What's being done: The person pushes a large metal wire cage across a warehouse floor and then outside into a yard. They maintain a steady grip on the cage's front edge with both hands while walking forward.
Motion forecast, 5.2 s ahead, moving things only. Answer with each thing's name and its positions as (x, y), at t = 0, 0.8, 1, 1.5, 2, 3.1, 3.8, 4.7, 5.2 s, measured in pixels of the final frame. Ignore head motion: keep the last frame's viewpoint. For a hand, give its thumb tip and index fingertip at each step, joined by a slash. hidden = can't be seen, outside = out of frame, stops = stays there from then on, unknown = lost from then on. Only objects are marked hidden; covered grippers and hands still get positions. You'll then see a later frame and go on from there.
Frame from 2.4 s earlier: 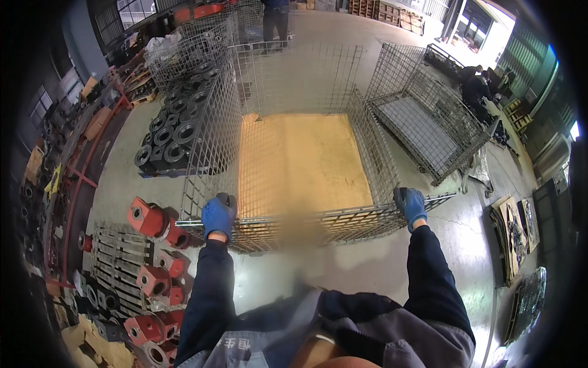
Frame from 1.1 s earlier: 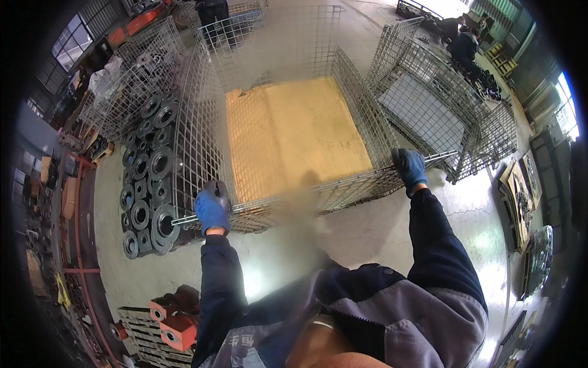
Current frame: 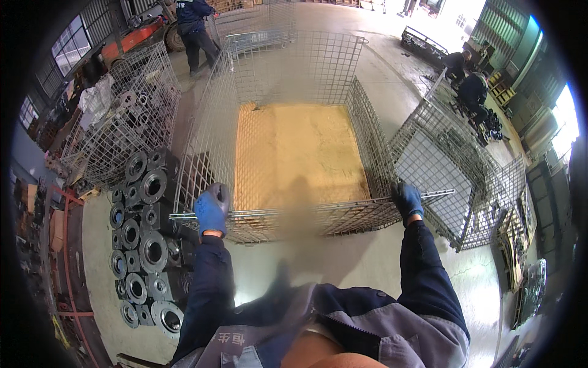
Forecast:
wire cage with tan cardboard liner: (297, 150) (295, 94) (297, 84) (299, 65) (311, 55) (307, 37) (293, 24) (327, 26) (334, 33)
left hand: (222, 186)/(220, 190) (239, 101)/(236, 106) (243, 89)/(240, 94) (258, 60)/(254, 65) (268, 45)/(264, 49) (283, 19)/(281, 22) (259, 12)/(257, 15) (308, 9)/(307, 11) (321, 19)/(319, 21)
right hand: (394, 186)/(397, 193) (373, 121)/(378, 129) (367, 109)/(373, 117) (361, 81)/(366, 90) (355, 62)/(360, 70) (354, 43)/(356, 46) (323, 21)/(327, 25) (303, 57)/(302, 62) (266, 66)/(261, 68)

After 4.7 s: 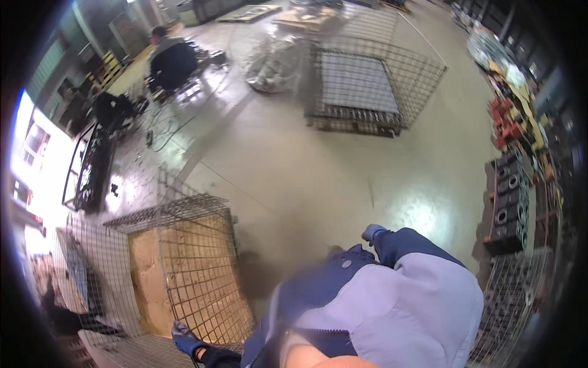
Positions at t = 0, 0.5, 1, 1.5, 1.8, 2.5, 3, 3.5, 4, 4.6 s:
wire cage with tan cardboard liner: (175, 276) (171, 262) (164, 272) stops
wire cage with gray liner: (358, 81) (358, 81) (358, 81) (358, 81) (358, 81) (358, 81) (358, 81) (357, 73) (371, 56) (368, 61)
left hand: (175, 331)/(175, 332) (176, 292)/(180, 296) (338, 190)/(334, 195) (438, 146)/(435, 147) (440, 127)/(436, 128) (429, 79)/(428, 82) (411, 26)/(409, 23) (402, 32)/(401, 32) (403, 18)/(403, 17) (389, 22)/(393, 23)
right hand: (356, 236)/(358, 234) (401, 259)/(401, 266) (444, 181)/(440, 185) (468, 193)/(465, 197) (478, 159)/(476, 162) (460, 88)/(459, 92) (435, 51)/(435, 54) (381, 5)/(380, 7) outside (350, 9)/(349, 10)

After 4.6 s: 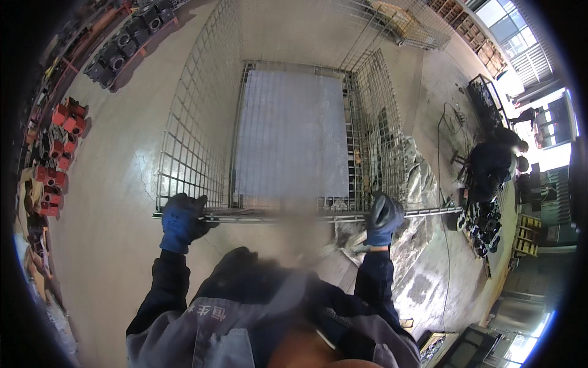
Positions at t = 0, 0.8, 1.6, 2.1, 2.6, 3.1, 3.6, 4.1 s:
wire cage with gray liner: (289, 133) (293, 60) (297, 10) outside outside outside outside outside
left hand: (214, 224)/(205, 201) (230, 70)/(220, 64) (263, 3)/(256, 3) outside outside outside outside outside
right hand: (378, 199)/(378, 195) (355, 58)/(357, 68) (355, 1)/outside (336, 31)/(337, 32) outside outside (350, 17)/(352, 22) outside

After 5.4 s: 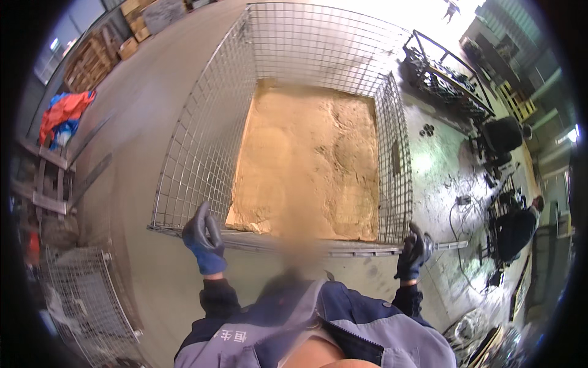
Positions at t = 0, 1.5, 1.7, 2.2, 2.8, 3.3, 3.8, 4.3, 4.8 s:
wire cage with tan cardboard liner: (305, 156) (326, 135) (333, 117) (343, 86) (359, 54) (370, 25) (380, 4) outside outside
left hand: (207, 218)/(207, 204) (291, 184)/(289, 186) (305, 159)/(302, 160) (315, 118)/(311, 118) (341, 70)/(337, 72) (353, 30)/(350, 31) (369, 0)/(365, 2) outside outside
right hand: (410, 238)/(411, 228) (379, 189)/(379, 192) (377, 169)/(377, 170) (377, 132)/(376, 134) (396, 96)/(395, 99) (405, 62)/(405, 66) (414, 35)/(414, 38) (421, 11)/(420, 15) outside

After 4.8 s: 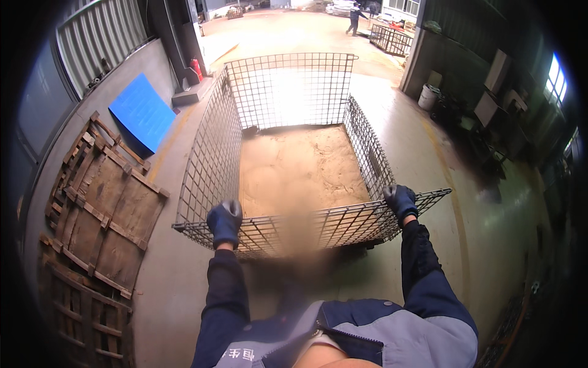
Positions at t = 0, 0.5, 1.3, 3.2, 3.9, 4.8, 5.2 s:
wire cage with tan cardboard liner: (299, 166) (294, 103) (294, 56) (292, 32) (293, 32) (296, 29) (297, 28)
left hand: (235, 201)/(231, 209) (250, 122)/(248, 130) (267, 64)/(264, 68) (276, 34)/(273, 38) (280, 33)/(278, 36) (286, 31)/(285, 33) (289, 29)/(288, 31)
right hand: (385, 186)/(389, 193) (362, 119)/(366, 126) (341, 66)/(344, 72) (312, 34)/(315, 38) (311, 33)/(313, 35) stops

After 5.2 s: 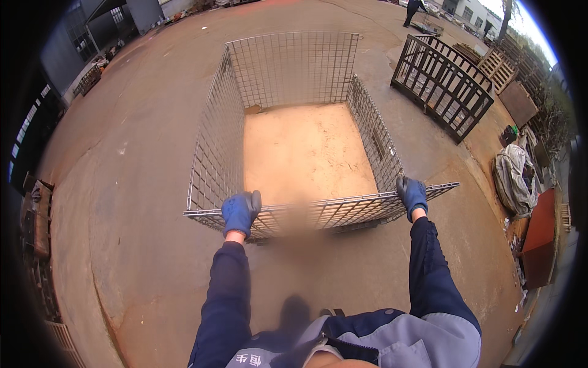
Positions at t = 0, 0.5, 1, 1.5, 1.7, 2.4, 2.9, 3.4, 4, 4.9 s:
wire cage with tan cardboard liner: (303, 149) (291, 66) (292, 33) (300, 20) (303, 16) (311, 10) (318, 6) (328, 4) (338, 2) outside
left hand: (251, 192)/(246, 202) (253, 78)/(249, 88) (263, 39)/(260, 45) (273, 25)/(270, 30) (278, 22)/(275, 26) (293, 10)/(290, 14) (301, 6)/(299, 8) (315, 4)/(313, 6) (324, 2)/(322, 4) outside/(333, 1)
right hand: (398, 177)/(401, 184) (358, 83)/(363, 92) (340, 46)/(342, 51) (334, 31)/(336, 35) (333, 25)/(336, 29) (338, 17)/(340, 20) (340, 12)/(343, 15) (350, 11)/(352, 14) (354, 8)/(355, 11) (362, 4)/(363, 7)

